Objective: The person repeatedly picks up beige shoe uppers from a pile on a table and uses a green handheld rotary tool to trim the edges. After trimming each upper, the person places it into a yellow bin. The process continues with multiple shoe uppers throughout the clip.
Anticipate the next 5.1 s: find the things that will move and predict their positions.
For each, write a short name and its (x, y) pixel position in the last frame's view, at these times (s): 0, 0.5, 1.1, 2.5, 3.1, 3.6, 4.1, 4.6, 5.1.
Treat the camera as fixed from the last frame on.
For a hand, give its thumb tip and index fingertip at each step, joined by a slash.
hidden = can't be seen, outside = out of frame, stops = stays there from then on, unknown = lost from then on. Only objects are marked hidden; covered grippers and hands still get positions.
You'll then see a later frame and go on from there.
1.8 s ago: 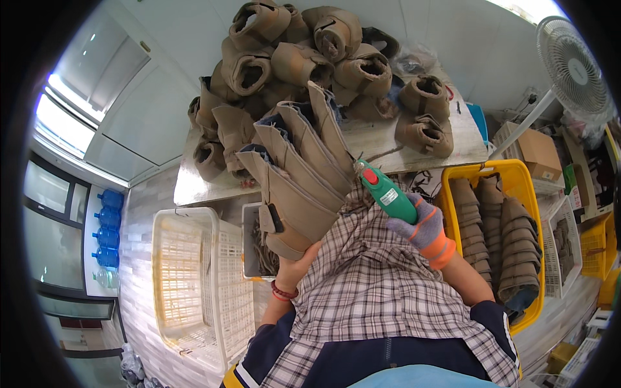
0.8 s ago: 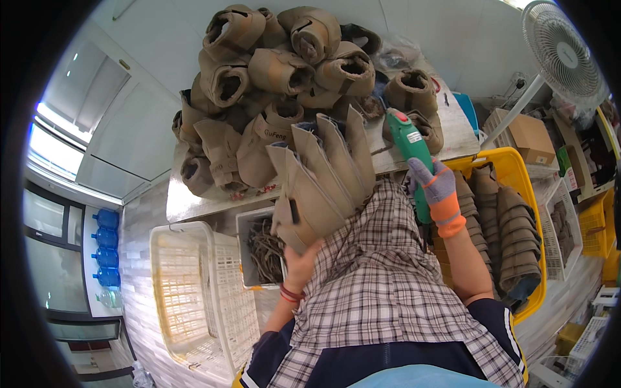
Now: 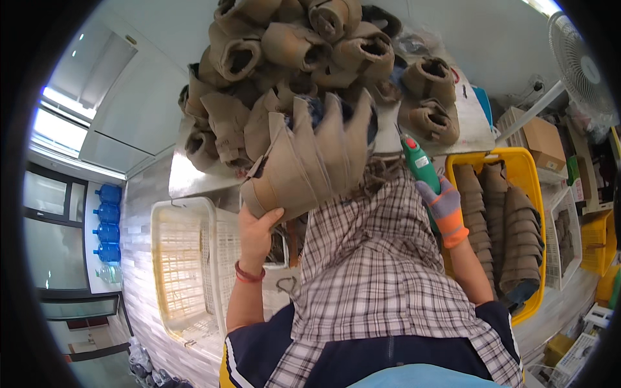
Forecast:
green handheld trimmer: (420, 165) (427, 174) (439, 196) (417, 201) (403, 198) (418, 201) (401, 198) (394, 187) (401, 178)
beige shoe upper: (277, 179) (296, 177) (250, 200) (311, 151) (319, 152) (318, 154) (323, 153) (310, 137) (313, 128)
beige shoe upper: (310, 155) (330, 156) (355, 225) stops
beige shoe upper: (334, 145) (353, 151) (404, 225) stops
beige shoe upper: (359, 136) (377, 144) (430, 177) stops
left hand: (283, 212)/(274, 184) (297, 217)/(294, 205) (204, 229)/(210, 201) (253, 140)/(269, 133) (265, 144)/(285, 133) (261, 145)/(280, 134) (271, 149)/(288, 133) (297, 183)/(294, 151) (334, 191)/(336, 175)
right hand: (418, 183)/(424, 182) (424, 193)/(429, 193) (433, 209)/(440, 206) (420, 227)/(443, 194) (409, 229)/(425, 191) (425, 228)/(440, 194) (407, 230)/(420, 193) (395, 223)/(406, 187) (402, 216)/(413, 185)

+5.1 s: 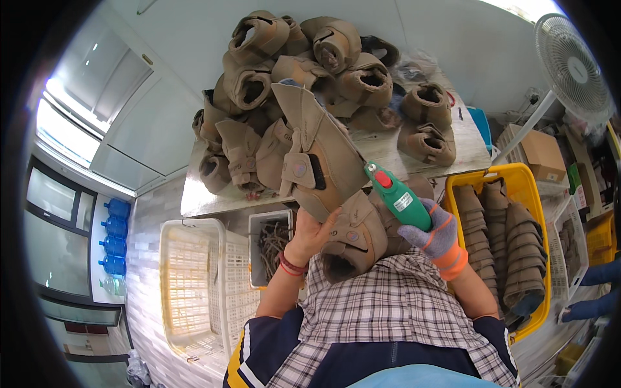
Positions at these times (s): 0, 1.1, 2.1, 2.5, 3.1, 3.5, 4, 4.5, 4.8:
green handheld trimmer: (398, 198) (469, 184) (448, 202) (442, 208) (428, 211) (423, 213) (415, 213) (403, 211) (398, 206)
beige shoe upper: (318, 155) (398, 12) (409, 73) stops
beige shoe upper: (354, 238) (354, 238) (355, 232) (290, 218) (314, 165) (321, 168) (331, 170) (331, 164) (327, 163)
left hand: (338, 212)/(339, 197) (392, 40)/(385, 28) (355, 281)/(351, 272) (252, 229)/(269, 208) (263, 155)/(274, 147) (270, 158)/(282, 151) (281, 159)/(294, 153) (285, 175)/(296, 154) (304, 195)/(303, 168)
right hand: (399, 232)/(409, 204) (463, 204)/(465, 202) (445, 221)/(448, 221) (438, 236)/(449, 218) (432, 231)/(451, 201) (428, 234)/(446, 203) (419, 237)/(436, 204) (407, 243)/(420, 204) (399, 240)/(411, 206)

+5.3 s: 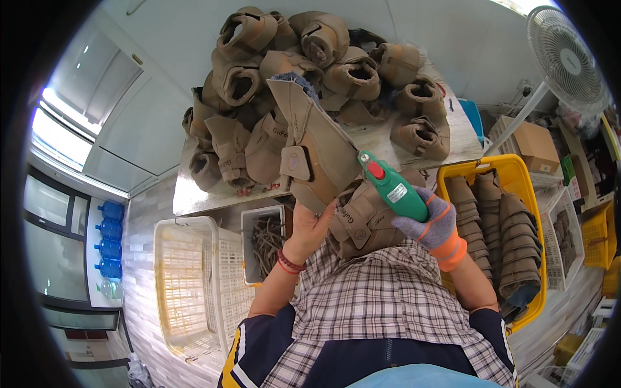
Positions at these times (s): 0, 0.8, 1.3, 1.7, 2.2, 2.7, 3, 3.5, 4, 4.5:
green handheld trimmer: (393, 188) (416, 177) (454, 184) (460, 196) (442, 198) (412, 205) (402, 209) (400, 210) (395, 207) (383, 204)
beige shoe upper: (314, 147) (268, 129) (370, 29) (366, 38) stops
beige shoe upper: (363, 221) (363, 221) (363, 221) (363, 221) (362, 218) (260, 182) (285, 179) (300, 176) (305, 175) (300, 164)
left hand: (334, 204)/(334, 189) (267, 195)/(266, 183) (357, 30)/(347, 11) (333, 212)/(322, 225) (330, 248)/(332, 239) (218, 199)/(229, 179) (239, 176)/(252, 164) (256, 172)/(268, 164) (262, 172)/(276, 158) (276, 191)/(272, 165)
right hand: (392, 224)/(405, 192) (416, 202)/(421, 193) (451, 206)/(454, 203) (456, 215)/(457, 213) (439, 214)/(442, 216) (412, 231)/(422, 204) (407, 233)/(421, 198) (410, 230)/(424, 199) (402, 233)/(418, 198) (386, 235)/(399, 199)

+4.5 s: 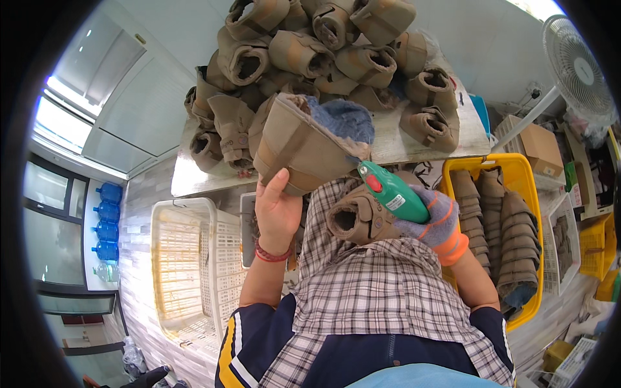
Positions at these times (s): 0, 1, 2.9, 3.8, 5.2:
green handheld trimmer: (392, 192) (394, 175) (468, 122) (463, 129) (463, 129)
beige shoe upper: (310, 144) (320, 147) outside hidden outside
beige shoe upper: (365, 215) (365, 215) (365, 215) (365, 215) (374, 156)
left hand: (281, 172)/(278, 145) (326, 212)/(336, 199) outside (327, 196)/(332, 190) (337, 226)/(346, 216)
right hand: (393, 224)/(408, 187) (393, 211)/(405, 184) (462, 131)/(477, 125) (466, 164)/(475, 156) (382, 216)/(380, 212)

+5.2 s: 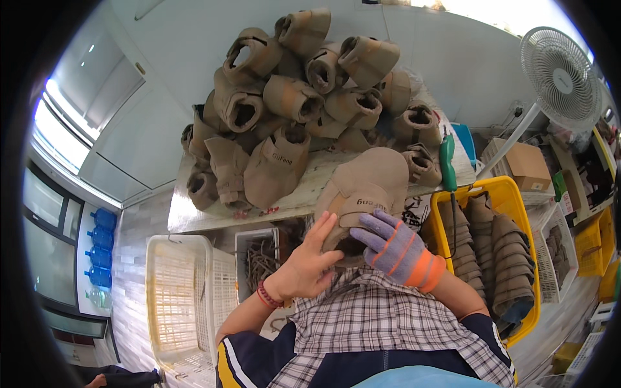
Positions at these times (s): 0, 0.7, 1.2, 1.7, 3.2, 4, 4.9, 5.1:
green handheld trimmer: (447, 163) (447, 163) (447, 163) (447, 163) (447, 163) (458, 163) (408, 245) (403, 254)
beige shoe upper: (363, 199) outside (293, 22) (292, 20) (296, 28) stops
beige shoe upper: hidden hidden hidden hidden (481, 254) (317, 226) (300, 242) (294, 248)
beige shoe upper: hidden hidden hidden hidden (511, 256) (334, 194) (327, 220) (322, 226)
left hand: (331, 265)/(339, 255) (182, 29)/(175, 23) (293, 22)/(282, 13) (272, 22)/(267, 14) (451, 263)/(458, 251) (277, 223)/(294, 211) (268, 223)/(283, 215) (263, 229)/(279, 222)
right hand: (373, 254)/(371, 250) (454, 237)/(458, 224) (462, 250)/(465, 241) (504, 292)/(506, 295) (479, 271)/(486, 260) (454, 160)/(459, 162) (412, 266)/(423, 237) (406, 275)/(419, 244)

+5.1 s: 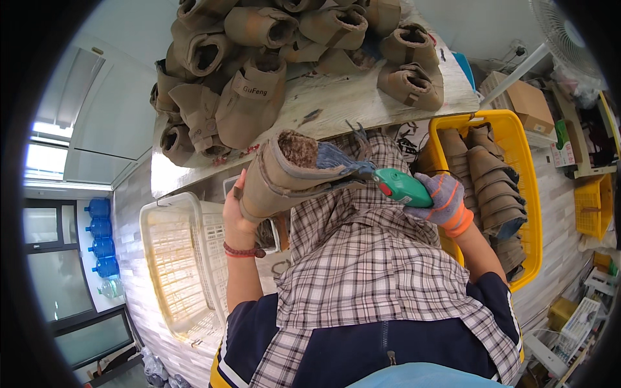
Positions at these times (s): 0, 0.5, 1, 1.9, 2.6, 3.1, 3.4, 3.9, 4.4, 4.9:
green handheld trimmer: (402, 187) (396, 190) (392, 188) (372, 181) (364, 169) (394, 158) (419, 163) (415, 159) (404, 153) (400, 135)
beige shoe upper: (278, 189) (282, 190) (285, 188) (279, 175) (273, 161) (301, 159) (304, 132) (300, 94) (228, 93) (265, 98)
beige shoe upper: (306, 160) (308, 162) (312, 155) (285, 122) (268, 104) (333, 131) (334, 127) (336, 120) (338, 111) (338, 111)
left hand: (241, 174)/(256, 163) (246, 174)/(262, 165) (247, 173)/(264, 162) (265, 206)/(258, 178) (310, 208)/(311, 197) (300, 212)/(301, 198) (301, 181)/(295, 173) (277, 148)/(280, 144) (199, 134)/(203, 118) (207, 102)/(220, 88)
right hand: (407, 212)/(419, 176) (402, 214)/(413, 178) (396, 214)/(409, 175) (379, 214)/(384, 178) (369, 205)/(378, 175) (394, 186)/(405, 168) (416, 184)/(426, 175) (414, 181)/(424, 172) (400, 178)/(414, 158) (403, 162)/(426, 124)

